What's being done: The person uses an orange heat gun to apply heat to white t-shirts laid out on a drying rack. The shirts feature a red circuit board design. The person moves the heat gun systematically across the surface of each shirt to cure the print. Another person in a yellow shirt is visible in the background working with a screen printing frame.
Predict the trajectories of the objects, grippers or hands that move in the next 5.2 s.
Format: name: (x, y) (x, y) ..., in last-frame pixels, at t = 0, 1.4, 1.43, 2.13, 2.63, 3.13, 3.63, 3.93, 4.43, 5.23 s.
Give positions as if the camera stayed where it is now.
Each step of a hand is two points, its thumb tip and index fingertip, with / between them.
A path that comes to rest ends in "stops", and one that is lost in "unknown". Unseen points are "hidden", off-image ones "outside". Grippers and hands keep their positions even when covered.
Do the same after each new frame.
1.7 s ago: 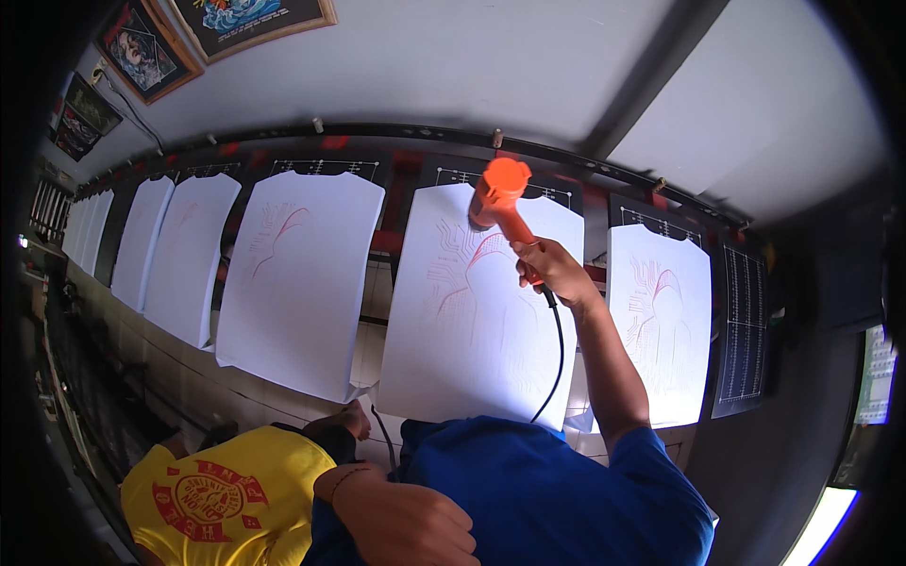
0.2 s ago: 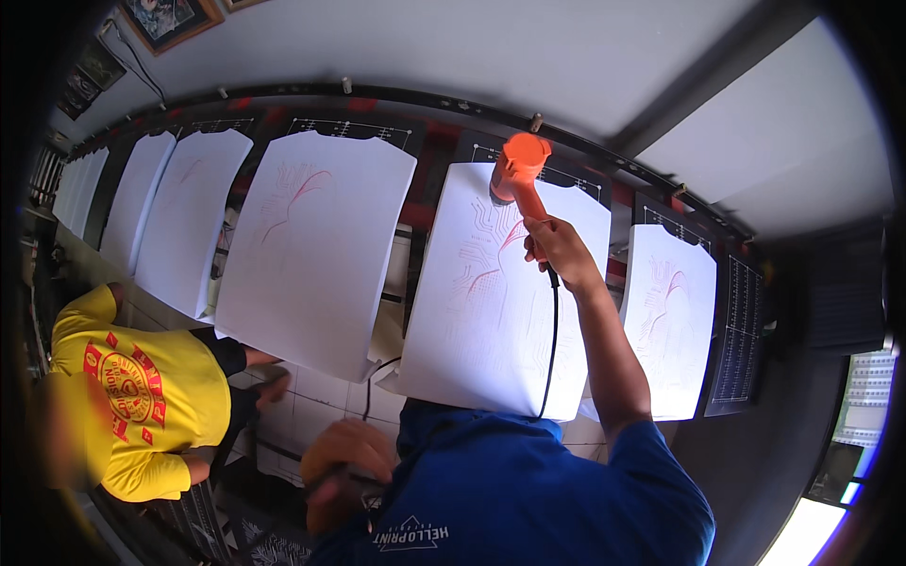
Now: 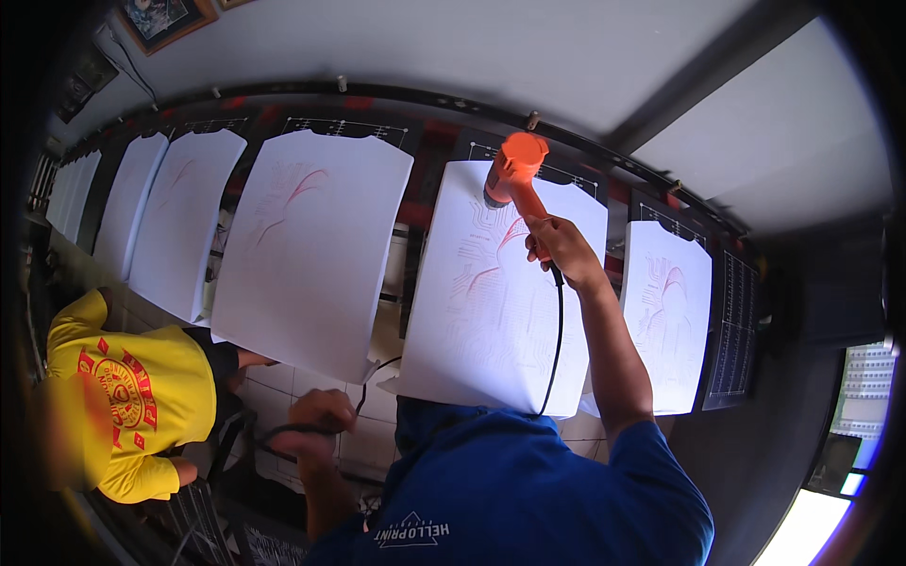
orange heat gun: (517, 175) (525, 220) (524, 218) (484, 227) (534, 225) (566, 195) (580, 199) (571, 216) (544, 207) (509, 251)
black power cord: (314, 427) (347, 388) stops
left hand: (263, 446)/(340, 413) (357, 344)/(360, 354) stops
right hand: (530, 217)/(529, 238) (548, 260)/(546, 274) (543, 261)/(541, 274) (510, 274)/(513, 289) (550, 275)/(549, 289) (572, 239)/(568, 256) (583, 241)/(578, 255) (587, 254)/(581, 269) (565, 247)/(559, 264) (537, 298)/(535, 313)

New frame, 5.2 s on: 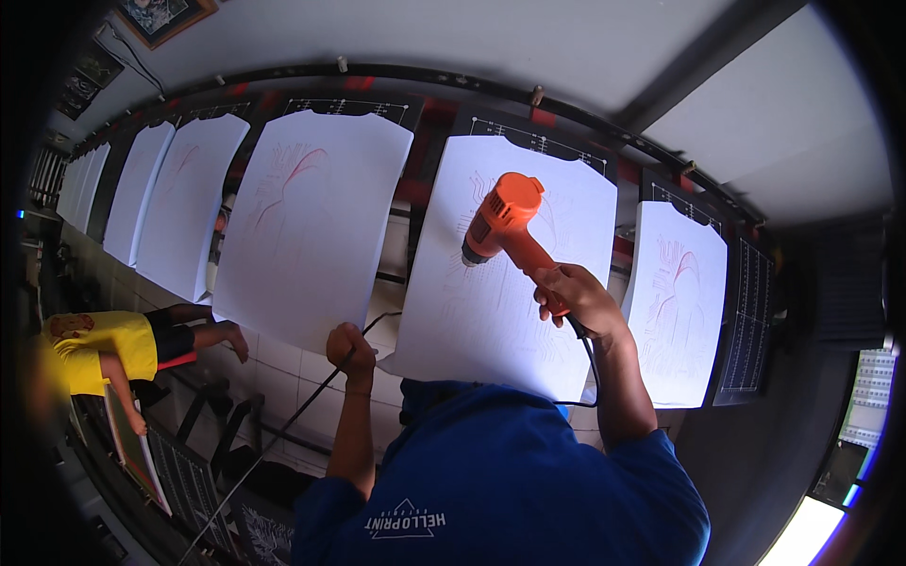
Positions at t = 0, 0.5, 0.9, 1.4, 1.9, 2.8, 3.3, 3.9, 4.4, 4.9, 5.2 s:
orange heat gun: (507, 222) (467, 248) (507, 230) (535, 222) (518, 250) (470, 302) (521, 269) (445, 305) (468, 321) (571, 342) (544, 405)
black power cord: (338, 368) (340, 371) (339, 369) (338, 370) (338, 369) (335, 367) (334, 364) (335, 355) (330, 357) (375, 426) (477, 513)
left hand: (349, 324)/(355, 337) (349, 325)/(355, 336) (349, 324)/(354, 335) (349, 324)/(354, 334) (349, 325)/(353, 335) (346, 324)/(353, 336) (347, 324)/(352, 336) (346, 325)/(350, 336) (342, 323)/(345, 332) (383, 399)/(393, 402) (483, 496)/(487, 488)
right hand: (537, 273)/(536, 290) (501, 299)/(505, 314) (525, 290)/(524, 303) (546, 281)/(544, 296) (541, 305)/(540, 318) (504, 363)/(507, 371) (536, 337)/(530, 344) (467, 378)/(473, 366) (493, 394)/(492, 369) (589, 403)/(574, 378) (591, 434)/(576, 424)

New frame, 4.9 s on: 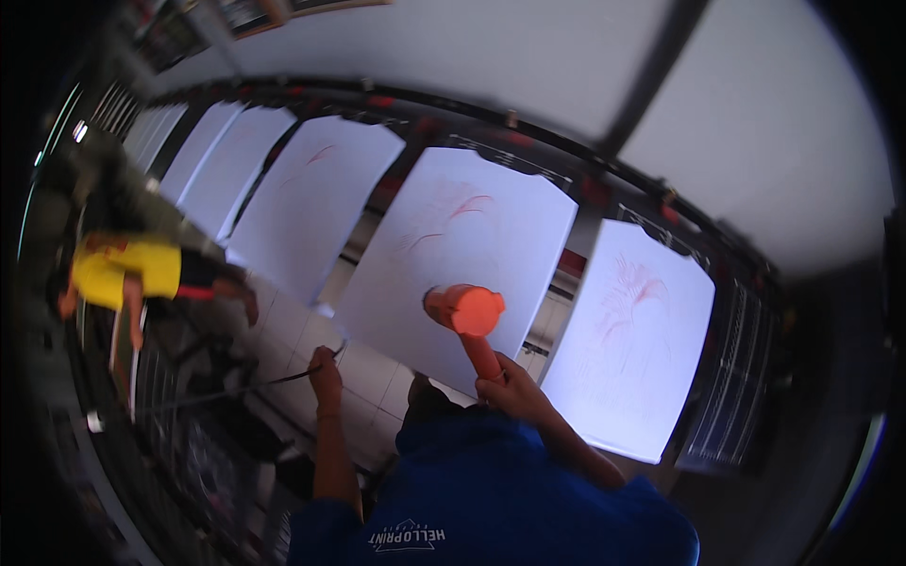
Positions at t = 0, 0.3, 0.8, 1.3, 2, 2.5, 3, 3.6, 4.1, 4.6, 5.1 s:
orange heat gun: (469, 317) (432, 373) (419, 536) outside outside outside outside outside outside outside outside
black power cord: (309, 372) (374, 495) outside outside hidden hidden hidden hidden hidden hidden hidden
left hand: (322, 351)/(332, 360) (383, 478)/(392, 474) outside outside unknown
right hand: (474, 384)/(473, 361) (479, 427)/(471, 415) (474, 536)/(456, 528) outside outside outside outside outside outside outside outside

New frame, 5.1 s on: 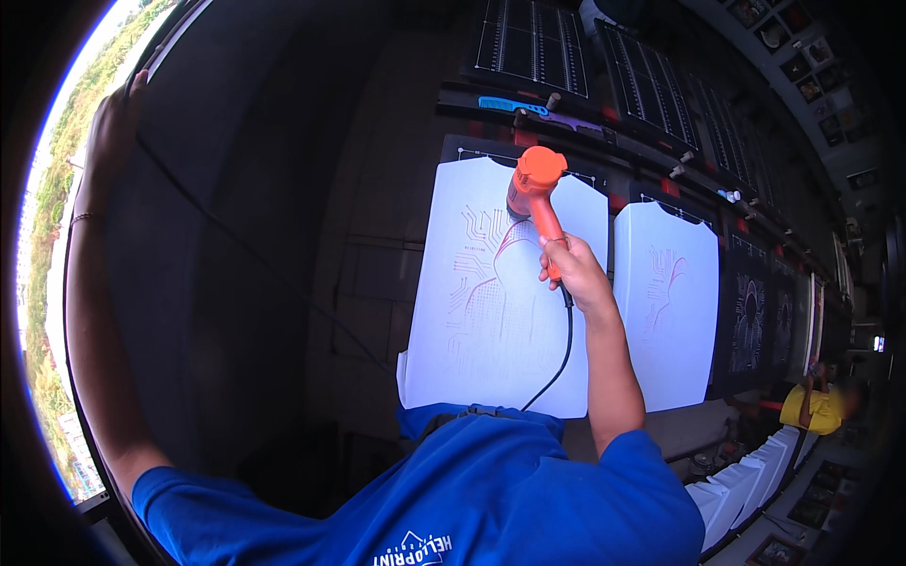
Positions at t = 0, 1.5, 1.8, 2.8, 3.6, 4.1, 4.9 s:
orange heat gun: (535, 190) (511, 245) (548, 202) (575, 200) (525, 228) (497, 249) (518, 260)
left hand: (137, 82)/(135, 73) (135, 81)/(128, 90) (135, 82)/(132, 80) (134, 85)/(129, 83) (137, 82)/(127, 82) (140, 78)/(133, 76) (149, 69)/(142, 69)
right hand: (544, 237)/(539, 246) (542, 291)/(541, 300) (559, 246)/(553, 256) (578, 247)/(572, 254) (550, 273)/(545, 284) (517, 304)/(515, 312) (523, 315)/(522, 323)

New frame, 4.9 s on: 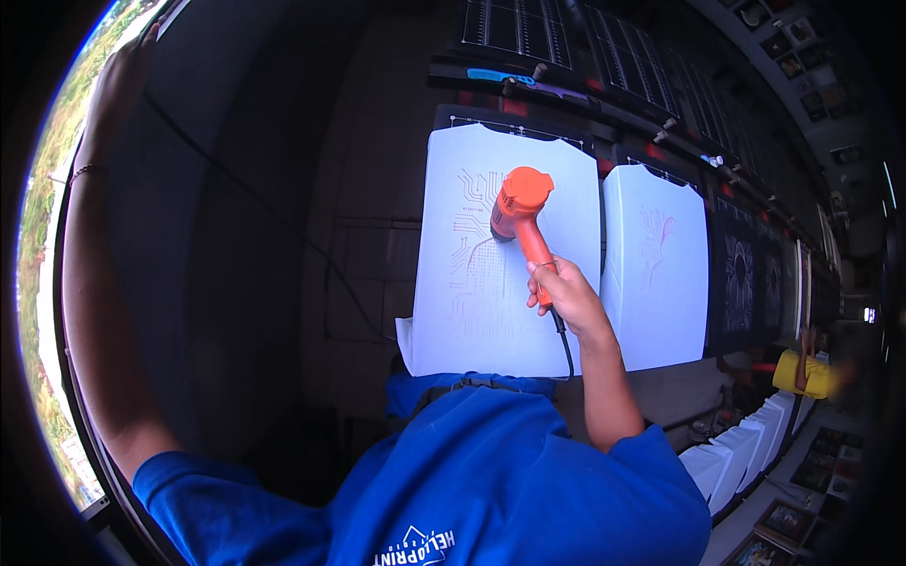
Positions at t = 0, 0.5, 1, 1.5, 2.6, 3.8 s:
orange heat gun: (521, 211) (498, 232) (507, 242) (480, 262) (485, 298) (478, 249)
black power cord: (146, 96) (143, 97) (146, 93) (143, 90) (145, 94) (148, 55)
left hand: (150, 36)/(139, 42) (149, 34)/(130, 61) (152, 31)/(134, 53) (153, 29)/(133, 52) (151, 30)/(136, 49) (147, 45)/(145, 47)
right hand: (530, 264)/(528, 274) (516, 289)/(513, 295) (534, 292)/(529, 300) (500, 325)/(495, 327) (509, 360)/(509, 366) (496, 313)/(495, 313)

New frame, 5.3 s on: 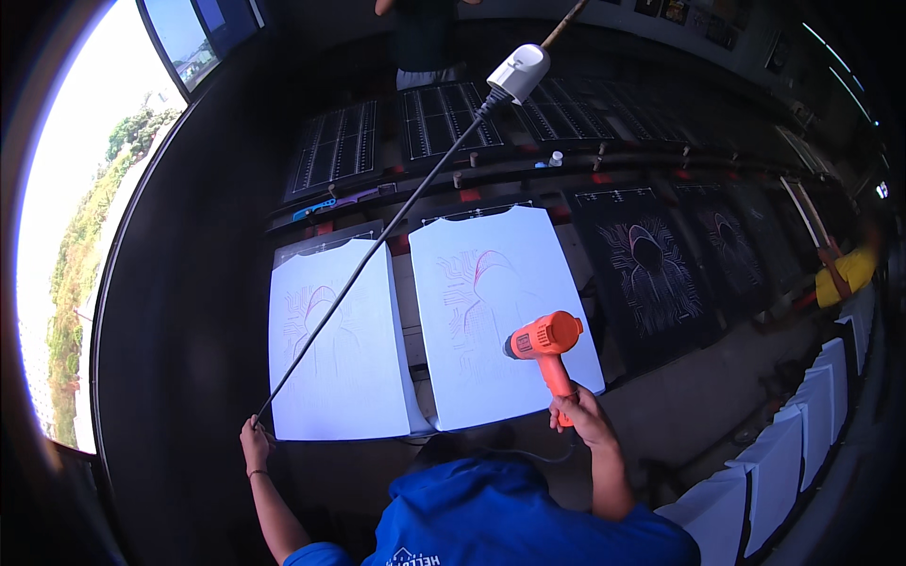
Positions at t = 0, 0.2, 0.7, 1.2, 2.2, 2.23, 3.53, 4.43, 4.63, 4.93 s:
orange heat gun: (546, 342) (559, 322) (534, 218) (439, 230) (444, 223) (443, 224) (473, 220) (485, 218) (495, 213) (498, 218)
black power cord: (269, 402) (282, 410) (270, 402) (281, 387) (278, 379) (278, 378) (281, 375) (279, 379) (277, 384) (280, 411)
left hand: (252, 416)/(260, 432) (263, 418)/(270, 431) (249, 411)/(255, 418) (260, 384)/(267, 392) (261, 377)/(266, 386) (261, 377)/(266, 386) (264, 374)/(268, 383) (261, 377)/(265, 388) (258, 385)/(264, 396) (260, 410)/(268, 421)
right hand: (556, 399)/(551, 396) (571, 375)/(565, 376) (567, 265)/(554, 271) (460, 252)/(464, 262) (459, 253)/(465, 263) (459, 254)/(465, 264) (485, 250)/(489, 260) (501, 243)/(504, 256) (505, 244)/(508, 254) (509, 247)/(512, 258)

